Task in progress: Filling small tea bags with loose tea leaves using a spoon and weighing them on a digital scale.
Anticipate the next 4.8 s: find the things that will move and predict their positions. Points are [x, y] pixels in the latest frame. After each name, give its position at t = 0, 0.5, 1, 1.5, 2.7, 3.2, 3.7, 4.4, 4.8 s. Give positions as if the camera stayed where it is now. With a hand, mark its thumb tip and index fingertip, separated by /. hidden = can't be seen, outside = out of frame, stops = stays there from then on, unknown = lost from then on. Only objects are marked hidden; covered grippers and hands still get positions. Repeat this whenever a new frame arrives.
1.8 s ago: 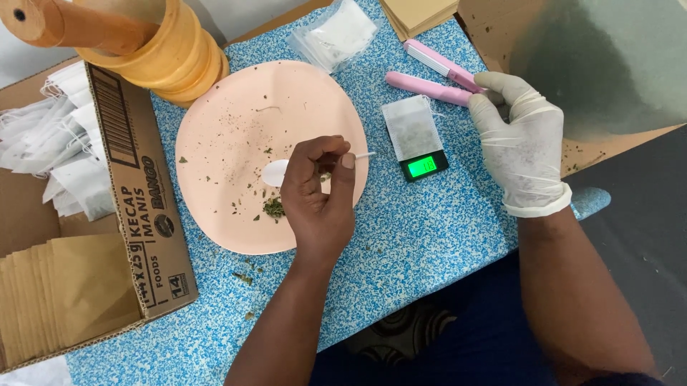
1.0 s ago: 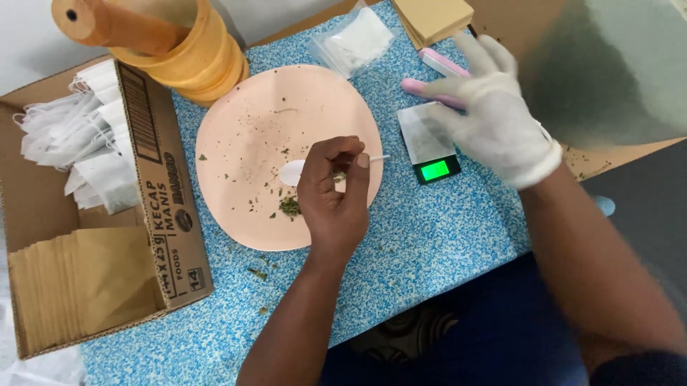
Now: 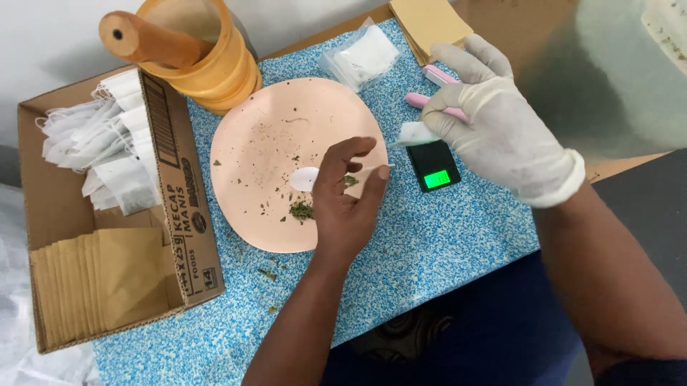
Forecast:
white filter tea bag with string: [418, 133] [330, 177] [241, 185] [230, 183] [221, 188] [278, 194] [303, 204] [266, 185] [270, 191]
white plastic spoon: [312, 178] [312, 178] [323, 178] [324, 176] [341, 184] [363, 150] [345, 163] [345, 161] [346, 152]
left hand: [376, 166]/[368, 147] [334, 169]/[332, 162] [236, 181]/[254, 180] [221, 185]/[241, 179] [215, 190]/[239, 196] [271, 189]/[283, 196] [298, 202]/[302, 191] [260, 186]/[264, 173] [264, 187]/[270, 183]
right hand: [425, 120]/[425, 132] [352, 135]/[345, 130] [341, 179]/[341, 163] [344, 179]/[343, 171] [361, 177]/[357, 177] [420, 112]/[415, 115] [380, 153]/[373, 154] [367, 161]/[366, 159] [369, 152]/[366, 154]

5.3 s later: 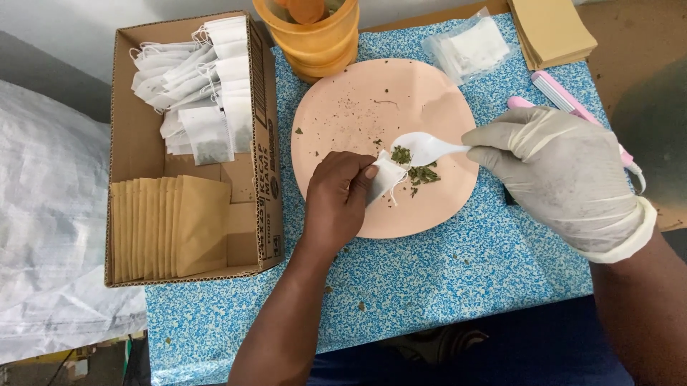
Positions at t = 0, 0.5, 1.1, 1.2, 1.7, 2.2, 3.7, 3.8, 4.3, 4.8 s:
white filter tea bag with string: [385, 176] [388, 177] [387, 177] [388, 177] [382, 168] [368, 157] [383, 167] [383, 166] [381, 172] [381, 174]
white plastic spoon: [442, 148] [439, 146] [434, 146] [435, 144] [451, 129] [409, 169] [422, 170] stops
left hand: [370, 169]/[377, 163] [372, 169]/[377, 160] [372, 169]/[375, 158] [372, 169]/[377, 158] [364, 166]/[367, 154] [352, 157]/[351, 149] [380, 173]/[379, 161] [380, 173]/[379, 161] [381, 177]/[381, 163] [380, 179]/[378, 163]
right hand: [477, 149]/[467, 143] [461, 160]/[464, 144] [471, 141]/[463, 139] [467, 142]/[461, 138] [479, 143]/[469, 135] [432, 179]/[431, 170] [565, 164]/[546, 144] [574, 170]/[550, 149] [570, 169]/[536, 160] [554, 168]/[534, 158]

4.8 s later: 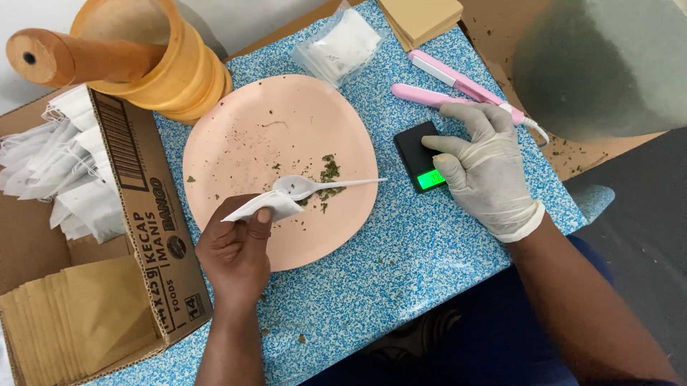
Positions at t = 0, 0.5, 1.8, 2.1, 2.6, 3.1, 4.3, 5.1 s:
white filter tea bag with string: [266, 207] [268, 207] [274, 209] [276, 210] [282, 212] [331, 238] [350, 248] [340, 231]
left hand: [265, 214]/[261, 196] [267, 214]/[262, 197] [273, 215]/[270, 198] [275, 215]/[271, 200] [281, 215]/[280, 201] [327, 237]/[332, 231] [346, 247]/[344, 234] [341, 237]/[338, 224]
right hand: [440, 149]/[424, 142] [438, 155]/[425, 139] [479, 166]/[448, 165] [468, 167]/[445, 167] [467, 180]/[453, 173] [384, 240]/[374, 206] [374, 251]/[371, 230] [365, 253]/[360, 242]

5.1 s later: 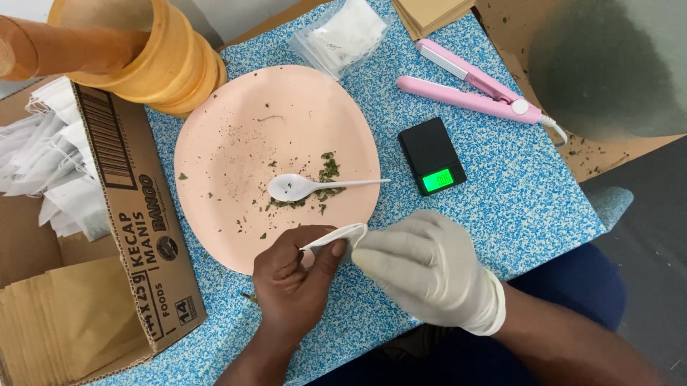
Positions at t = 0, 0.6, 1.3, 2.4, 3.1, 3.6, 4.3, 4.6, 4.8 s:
white filter tea bag with string: [337, 238] [342, 243] [352, 251] [352, 247] [354, 253] [353, 259] [362, 263] [381, 236] [412, 174]
left hand: [338, 244]/[335, 230] [333, 244]/[325, 226] [345, 250]/[339, 235] [355, 256]/[354, 241] [349, 252]/[350, 238] [347, 253]/[346, 237] [358, 261]/[361, 244] [357, 258]/[353, 232] [353, 256]/[347, 226]
right hand: [363, 262]/[357, 252] [400, 297]/[416, 306] [385, 250]/[380, 226] [370, 242]/[380, 223] [385, 240]/[386, 217] [398, 247]/[387, 237] [377, 257]/[380, 236] [403, 218]/[396, 208] [440, 156]/[443, 137]

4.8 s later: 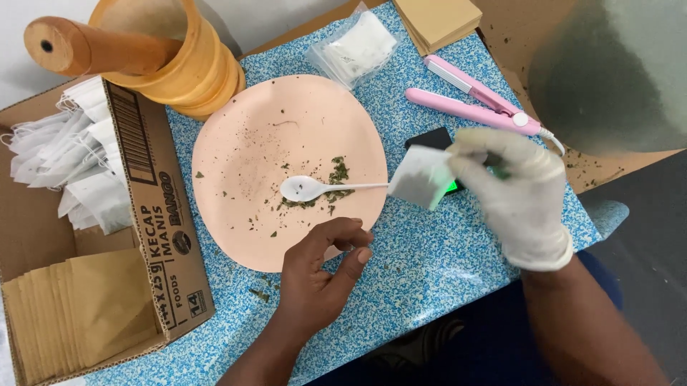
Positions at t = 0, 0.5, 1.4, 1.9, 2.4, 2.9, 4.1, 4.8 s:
white filter tea bag with string: [421, 177] [432, 146] [438, 148] stops
left hand: [363, 252]/[359, 224] [362, 251]/[362, 233] [362, 252]/[363, 234] stops
right hand: [448, 161]/[451, 143] [458, 130]/[456, 108] [481, 135]/[477, 115] [508, 125]/[499, 111] [512, 126]/[503, 113] [515, 126]/[503, 114] [507, 128]/[498, 114] [501, 128]/[492, 118]

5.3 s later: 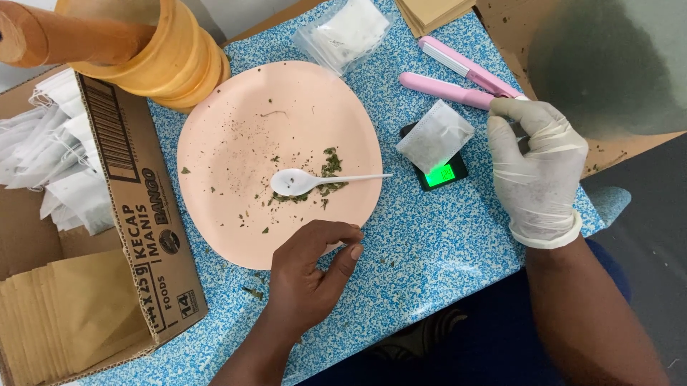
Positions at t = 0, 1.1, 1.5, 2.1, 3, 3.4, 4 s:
right hand: [498, 115]/[486, 105] [488, 122]/[479, 110] [486, 122]/[479, 111] [487, 123]/[476, 115] stops

